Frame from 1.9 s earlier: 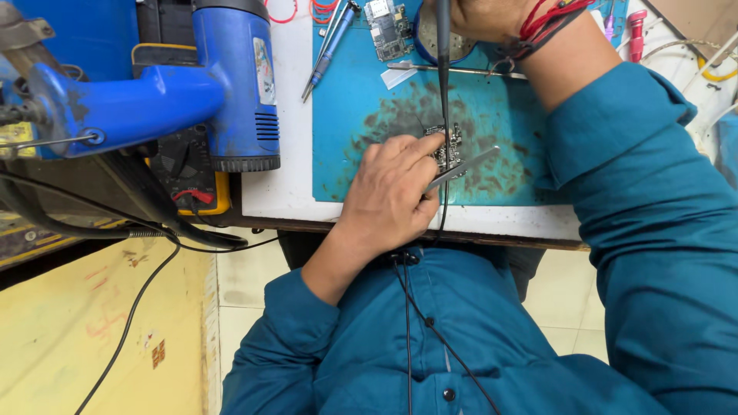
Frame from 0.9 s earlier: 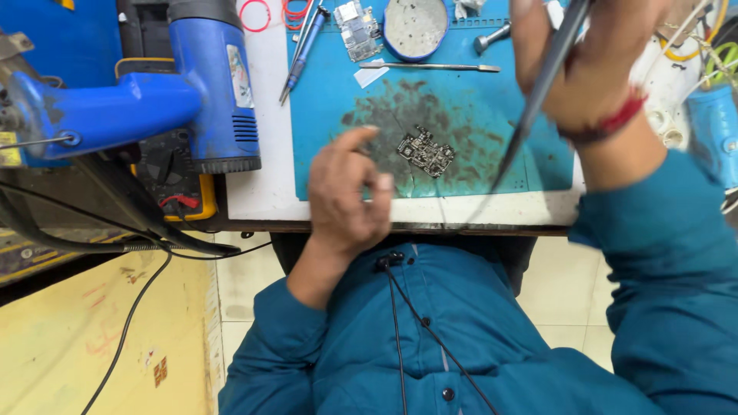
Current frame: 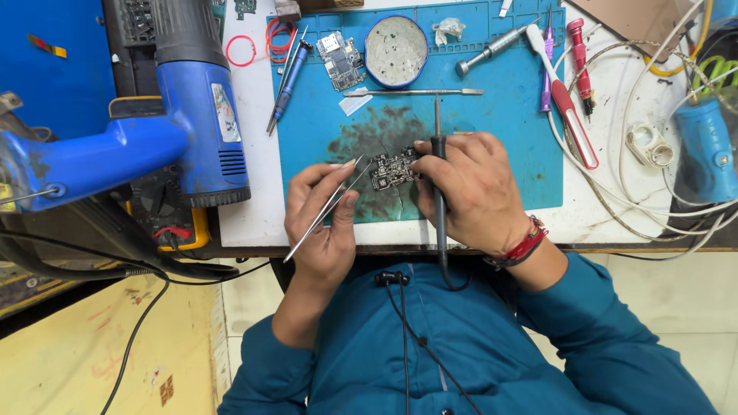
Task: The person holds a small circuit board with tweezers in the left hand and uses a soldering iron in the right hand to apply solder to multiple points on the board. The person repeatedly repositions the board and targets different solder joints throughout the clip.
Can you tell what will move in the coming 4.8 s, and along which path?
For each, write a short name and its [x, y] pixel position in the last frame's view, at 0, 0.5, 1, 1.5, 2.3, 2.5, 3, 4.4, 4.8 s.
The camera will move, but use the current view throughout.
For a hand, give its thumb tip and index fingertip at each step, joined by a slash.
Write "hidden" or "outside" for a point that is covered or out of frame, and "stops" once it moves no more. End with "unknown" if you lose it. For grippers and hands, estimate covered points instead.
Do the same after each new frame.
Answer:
metal tweezers: [326, 211] [336, 184] [343, 190] [347, 189] stops
grey soldering iron: [439, 184] [464, 195] [483, 244] [486, 243] [484, 243] [485, 243] [484, 244] [449, 217] [485, 236]
left hand: [356, 190]/[349, 166] [377, 176]/[367, 167] [381, 182]/[370, 175] [385, 180]/[375, 176] stops
right hand: [420, 183]/[415, 166] [428, 180]/[451, 143] [433, 206]/[442, 200] [433, 206]/[443, 203] [434, 207]/[444, 204] [435, 207]/[444, 204] [433, 207]/[443, 204] [411, 206]/[431, 161] [435, 198]/[444, 193]

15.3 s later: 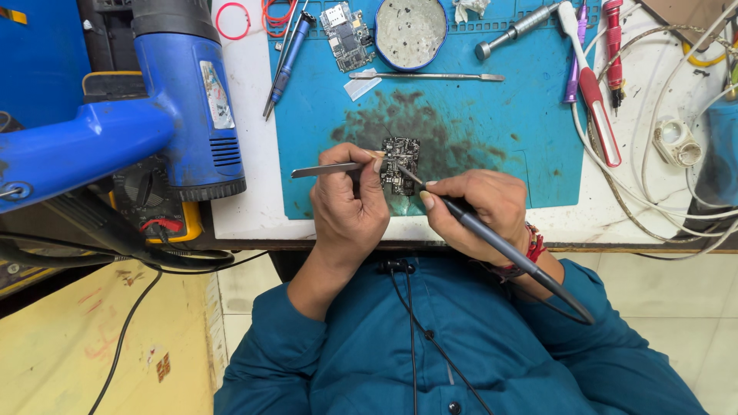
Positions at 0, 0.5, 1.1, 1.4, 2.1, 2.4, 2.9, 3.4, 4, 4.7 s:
grey soldering iron: [482, 231] [484, 227] [485, 229] [489, 229] [463, 203] [497, 227] [490, 231] [489, 233] stops
right hand: [426, 195]/[433, 186] [432, 193]/[439, 188] [431, 191]/[440, 185] [436, 188]/[443, 181] [429, 183]/[452, 151] [437, 189]/[449, 174] [425, 196]/[438, 184] stops

